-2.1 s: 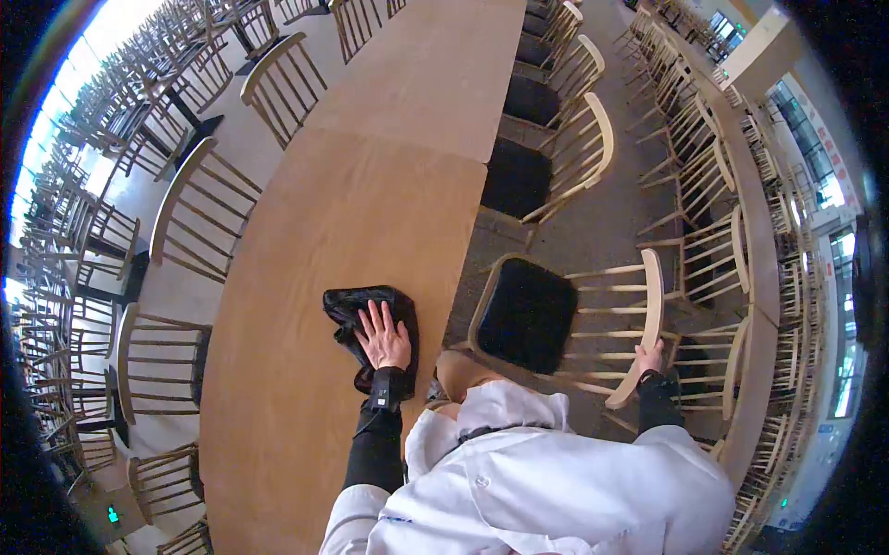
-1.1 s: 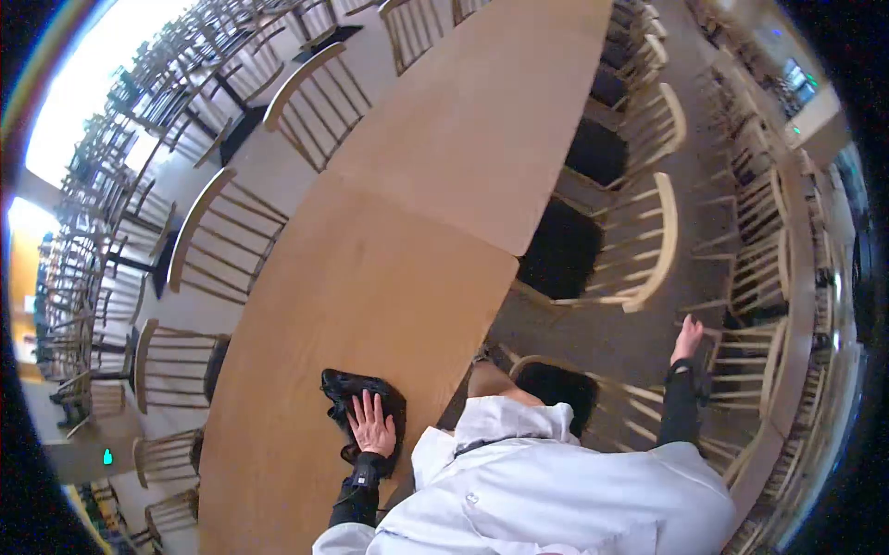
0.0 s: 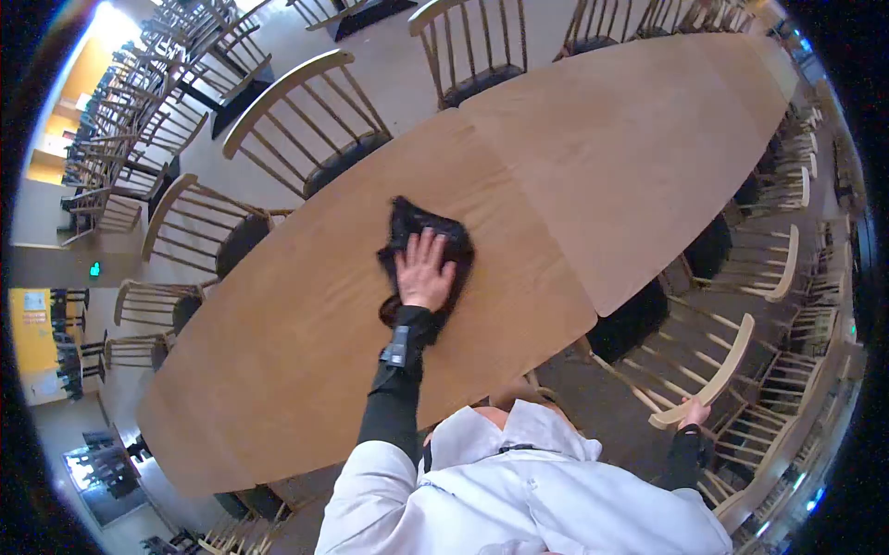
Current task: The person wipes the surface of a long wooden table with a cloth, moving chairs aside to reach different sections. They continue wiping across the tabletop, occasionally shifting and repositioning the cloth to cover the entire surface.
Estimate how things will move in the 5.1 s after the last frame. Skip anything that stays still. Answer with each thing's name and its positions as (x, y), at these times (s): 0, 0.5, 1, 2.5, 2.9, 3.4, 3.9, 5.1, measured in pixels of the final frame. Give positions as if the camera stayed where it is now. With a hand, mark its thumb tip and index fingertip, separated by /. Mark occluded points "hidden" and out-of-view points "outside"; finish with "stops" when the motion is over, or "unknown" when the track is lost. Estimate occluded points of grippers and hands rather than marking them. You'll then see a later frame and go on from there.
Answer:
black cloth: (426, 257) (304, 284) (410, 162) (417, 251) (539, 256) (514, 314) (512, 248) (552, 268)
wooden chair with black seat: (664, 340) (668, 350) (665, 350) (661, 343) (663, 339) (658, 337) (662, 331) (655, 365)
left hand: (451, 267)/(441, 239) (309, 264)/(289, 259) (432, 152)/(418, 132) (444, 245)/(426, 220) (564, 278)/(559, 245) (525, 341)/(535, 314) (537, 259)/(533, 229) (566, 292)/(574, 261)
right hand: (696, 395)/(704, 394) (697, 400)/(704, 399) (695, 402)/(702, 404) (693, 398)/(700, 397) (694, 396)/(701, 397) (693, 396)/(699, 399) (701, 387)/(705, 389) (680, 441)/(688, 440)

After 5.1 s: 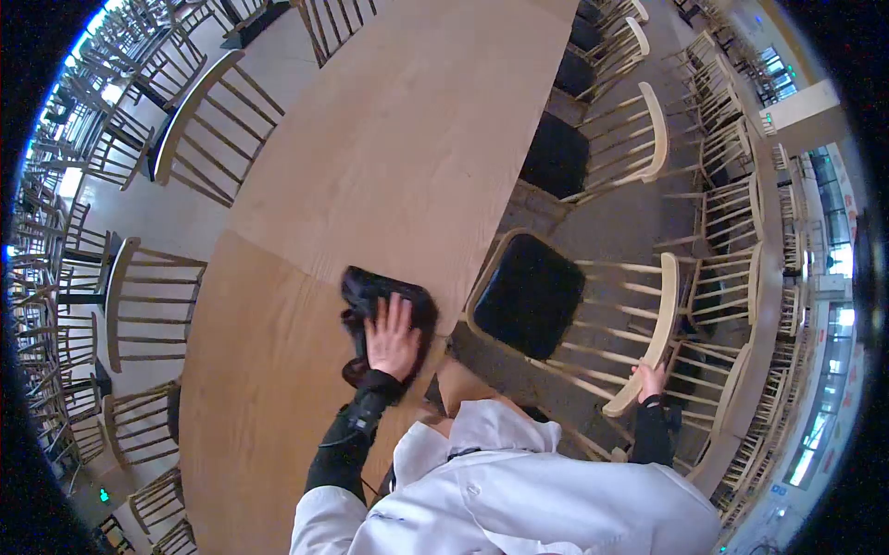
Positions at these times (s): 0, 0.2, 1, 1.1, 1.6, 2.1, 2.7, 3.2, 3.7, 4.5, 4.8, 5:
black cloth: (389, 322) (434, 292) (324, 295) (370, 309) (388, 307) (387, 303) (421, 199) (475, 211) (370, 233) (435, 175) (432, 192) (426, 232)
wooden chair with black seat: (572, 312) (580, 306) (574, 298) (572, 299) (572, 309) (585, 310) (586, 291) (591, 290) (587, 258) stops
left hand: (417, 333)/(406, 302) (457, 312)/(458, 280) (348, 294)/(327, 274) (391, 313)/(372, 287) (414, 313)/(399, 285) (414, 312)/(397, 284) (450, 200)/(430, 174) (501, 231)/(502, 204) (401, 240)/(379, 215) (464, 185)/(460, 160) (459, 209)/(456, 186) (458, 250)/(450, 223)
right hand: (642, 366)/(650, 358) (643, 366)/(650, 358) (639, 370)/(647, 367) (639, 368)/(648, 365) (639, 359)/(656, 358) (653, 355)/(667, 355) (658, 373)/(667, 374) (657, 375)/(663, 379) (581, 290)/(583, 289) (471, 185)/(466, 173) (467, 215)/(464, 205) (463, 245)/(460, 240)

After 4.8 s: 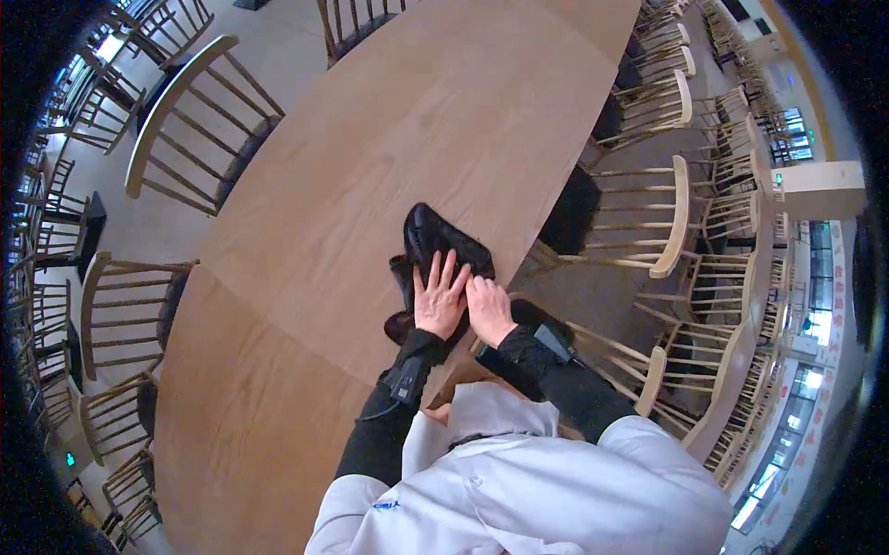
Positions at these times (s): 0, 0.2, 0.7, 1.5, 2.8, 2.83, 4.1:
black cloth: (439, 266) (425, 310) (423, 316) (424, 315) (423, 315) (422, 315) (234, 260)
left hand: (465, 291)/(466, 265) (455, 334)/(452, 306) (455, 339)/(451, 311) (456, 339)/(451, 310) (454, 336)/(449, 308) (454, 336)/(449, 308) (247, 236)/(221, 231)
right hand: (471, 297)/(469, 283) (461, 330)/(459, 323) (480, 239)/(482, 237) (478, 235)/(480, 235) (549, 262)/(548, 268) (553, 263)/(553, 270) (547, 232)/(553, 226)

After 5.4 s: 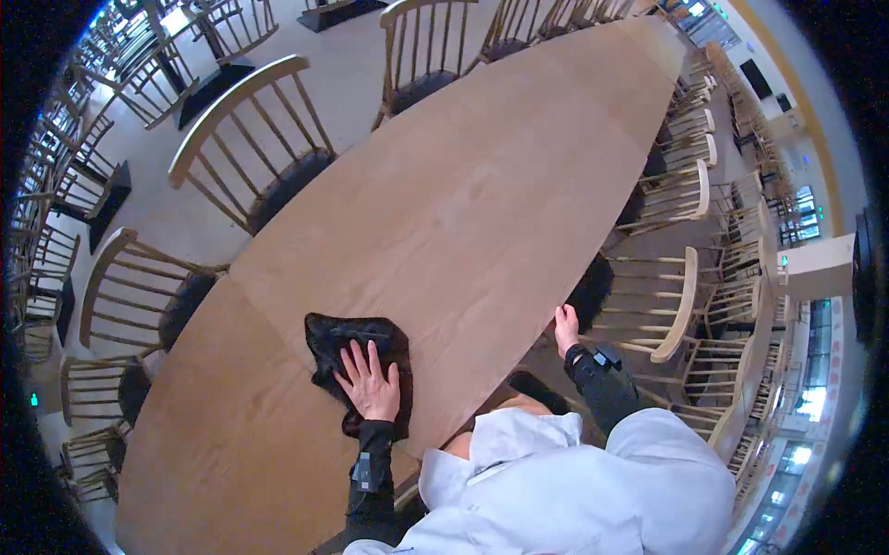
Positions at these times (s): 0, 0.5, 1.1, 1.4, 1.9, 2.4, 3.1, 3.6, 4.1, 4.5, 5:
black cloth: (358, 364) (517, 298) (414, 201) (336, 202) (528, 179) (574, 240) (496, 253) (446, 251) (580, 211) (604, 161) (475, 216)
wooden chair with black seat: (614, 298) (614, 298) (614, 298) (614, 298) (612, 311) (615, 306) (613, 359) (625, 351) (624, 326) (624, 326) hidden
left hand: (395, 366)/(372, 344) (544, 321)/(545, 295) (435, 203)/(422, 181) (346, 181)/(322, 173) (544, 192)/(540, 168) (589, 266)/(590, 242) (513, 266)/(507, 238) (467, 247)/(449, 224) (599, 232)/(595, 210) (620, 177)/(617, 160) (476, 203)/(454, 192)
right hand: (559, 306)/(560, 305) (587, 298)/(581, 301) (612, 272)/(606, 275) (629, 288)/(623, 296) (677, 324)/(690, 326) (673, 331)/(674, 332) (665, 400)/(669, 401) (664, 396)/(665, 396) (693, 282)/(697, 287) (703, 229)/(707, 231) (703, 226)/(698, 229)

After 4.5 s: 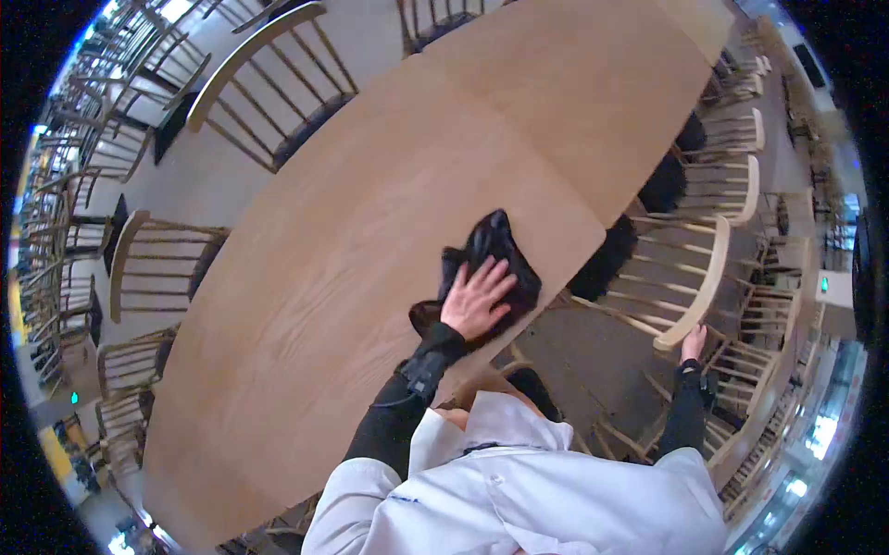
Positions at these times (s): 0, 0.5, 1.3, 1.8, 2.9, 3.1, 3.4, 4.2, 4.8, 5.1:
black cloth: (482, 280) (289, 369) (340, 154) (508, 249) (495, 183) (578, 196) (586, 219) (439, 279) (496, 244) (501, 244)
wooden chair with black seat: (639, 271) (645, 270) (645, 273) (641, 269) (646, 267) (653, 266) (649, 267) (650, 270) (666, 274) (669, 284)
left hand: (505, 308)/(510, 277) (296, 350)/(271, 343) (363, 139)/(341, 123) (536, 275)/(536, 242) (524, 186)/(508, 160) (599, 209)/(595, 181) (603, 243)/(605, 216) (468, 284)/(453, 255) (522, 255)/(510, 224) unknown
right hand: (696, 324)/(704, 324) (697, 322)/(690, 320) (699, 332)/(695, 333) (697, 327)/(693, 326) (691, 324)/(688, 324) (694, 324)/(689, 324) (689, 322)/(686, 321) (694, 308)/(686, 309) (701, 312)/(698, 314) (702, 322)/(700, 326)

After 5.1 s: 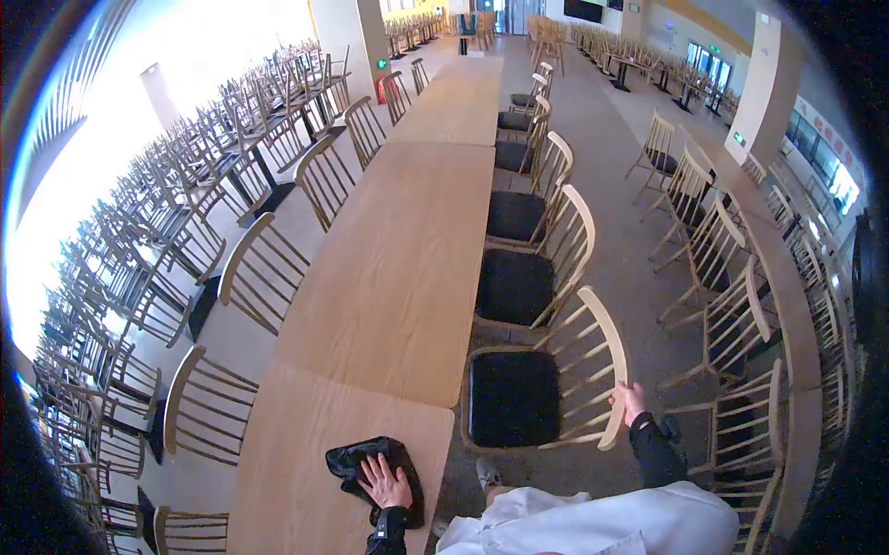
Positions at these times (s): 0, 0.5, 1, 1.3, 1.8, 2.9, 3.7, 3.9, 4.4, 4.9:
black cloth: (381, 472) (389, 468) (427, 394) (410, 397) hidden (418, 438) (382, 412) (341, 399) (366, 424) (291, 382)
wooden chair with black seat: (556, 388) (580, 395) (579, 395) (575, 399) hidden (572, 395) (569, 369) stops
right hand: (618, 381)/(621, 383) (642, 400)/(642, 402) stops

